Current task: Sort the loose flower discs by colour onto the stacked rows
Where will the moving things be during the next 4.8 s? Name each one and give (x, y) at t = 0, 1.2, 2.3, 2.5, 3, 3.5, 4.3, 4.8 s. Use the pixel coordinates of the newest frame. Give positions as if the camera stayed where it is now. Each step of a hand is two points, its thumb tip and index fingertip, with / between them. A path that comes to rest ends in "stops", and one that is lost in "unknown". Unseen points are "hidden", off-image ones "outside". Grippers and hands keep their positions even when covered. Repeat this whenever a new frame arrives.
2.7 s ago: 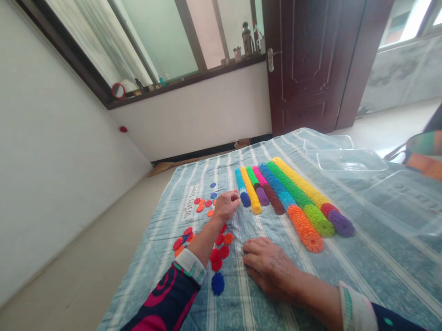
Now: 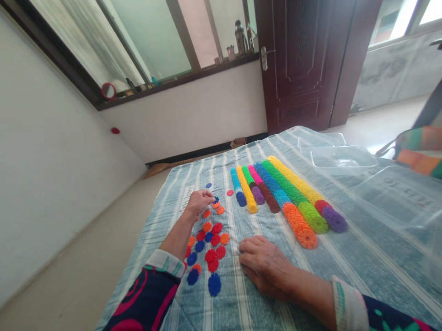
green flower disc: (213, 200) (213, 200) (217, 196) (215, 197) (222, 189) (235, 181) (243, 178) (248, 176)
left hand: (215, 200)/(215, 200) (209, 202)/(210, 203) (218, 199)/(215, 200) (216, 199)/(213, 199) (226, 191)/(224, 193) (238, 184)/(237, 185) (244, 180)/(245, 181) (250, 181)/(252, 182)
right hand: (243, 268)/(246, 273) (243, 269)/(247, 272) (242, 270)/(245, 272) (249, 248)/(249, 252) (253, 198)/(253, 184) (258, 205)/(250, 183) stops

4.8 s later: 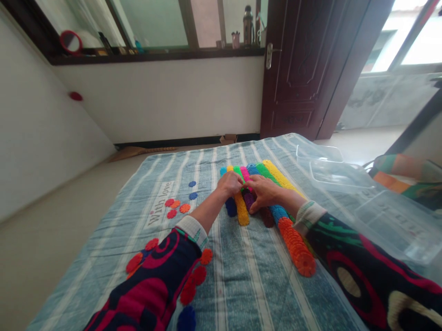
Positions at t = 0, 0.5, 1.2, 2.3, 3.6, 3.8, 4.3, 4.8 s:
left hand: (243, 187)/(244, 187) (233, 185)/(237, 187) (214, 211)/(216, 218) (191, 241)/(194, 248) (184, 252)/(189, 258) (183, 250)/(188, 258) (185, 251)/(189, 258) (179, 249)/(186, 252)
right hand: (250, 214)/(242, 188) (249, 213)/(243, 189) (246, 211)/(243, 191) (251, 207)/(249, 197) (253, 221)/(250, 205) (250, 219)/(248, 202) (217, 321)/(215, 312) (223, 322)/(218, 315)

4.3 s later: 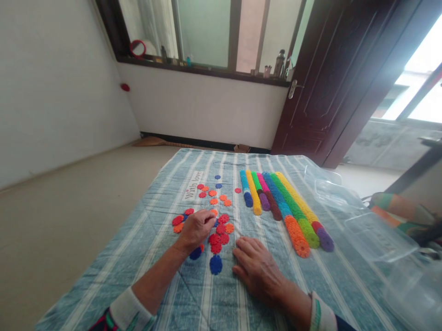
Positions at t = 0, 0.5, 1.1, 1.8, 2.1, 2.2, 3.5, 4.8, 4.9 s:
dark blue flower disc: (218, 186) (218, 186) (218, 186) (218, 186) hidden hidden (247, 196) stops
left hand: (213, 218)/(215, 225) (210, 215)/(213, 220) (199, 211)/(201, 211) (210, 190)/(212, 191) (217, 187)/(217, 187) (216, 188)/(217, 188) (245, 205)/(244, 204) (247, 201)/(247, 195) (247, 200)/(247, 196)

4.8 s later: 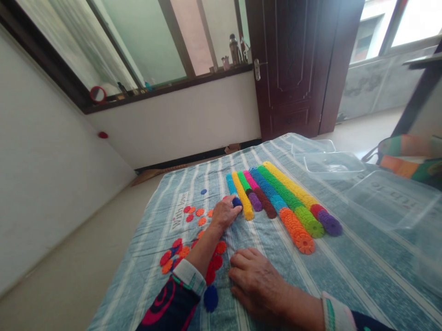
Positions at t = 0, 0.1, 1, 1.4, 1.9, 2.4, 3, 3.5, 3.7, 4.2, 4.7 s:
dark blue flower disc: (204, 191) (204, 191) (204, 191) (204, 191) (204, 191) (204, 191) (204, 191) (204, 191) (204, 191) (205, 195) (218, 204)
left hand: (239, 208)/(238, 201) (239, 207)/(239, 202) (238, 209)/(238, 204) (238, 209)/(238, 203) (238, 211)/(238, 202) (241, 213)/(239, 206) (235, 211)/(236, 205) (206, 201)/(209, 198) unknown

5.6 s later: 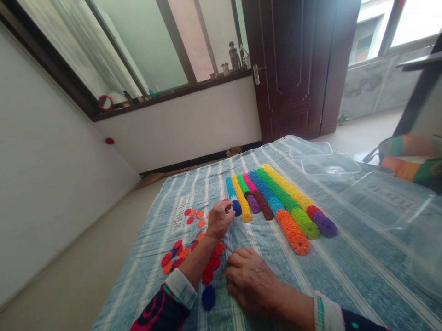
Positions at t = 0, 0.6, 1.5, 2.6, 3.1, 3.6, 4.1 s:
dark blue flower disc: hidden hidden (171, 257) (232, 221) (237, 208) stops
left hand: (232, 212)/(235, 208) (236, 217)/(235, 217) (175, 262)/(180, 260) (232, 220)/(235, 221) (237, 212)/(240, 209) (236, 215)/(236, 216) (241, 219)/(239, 223)
right hand: (228, 291)/(232, 288) (230, 289)/(233, 290) (236, 288)/(234, 295) (230, 289)/(234, 288) stops

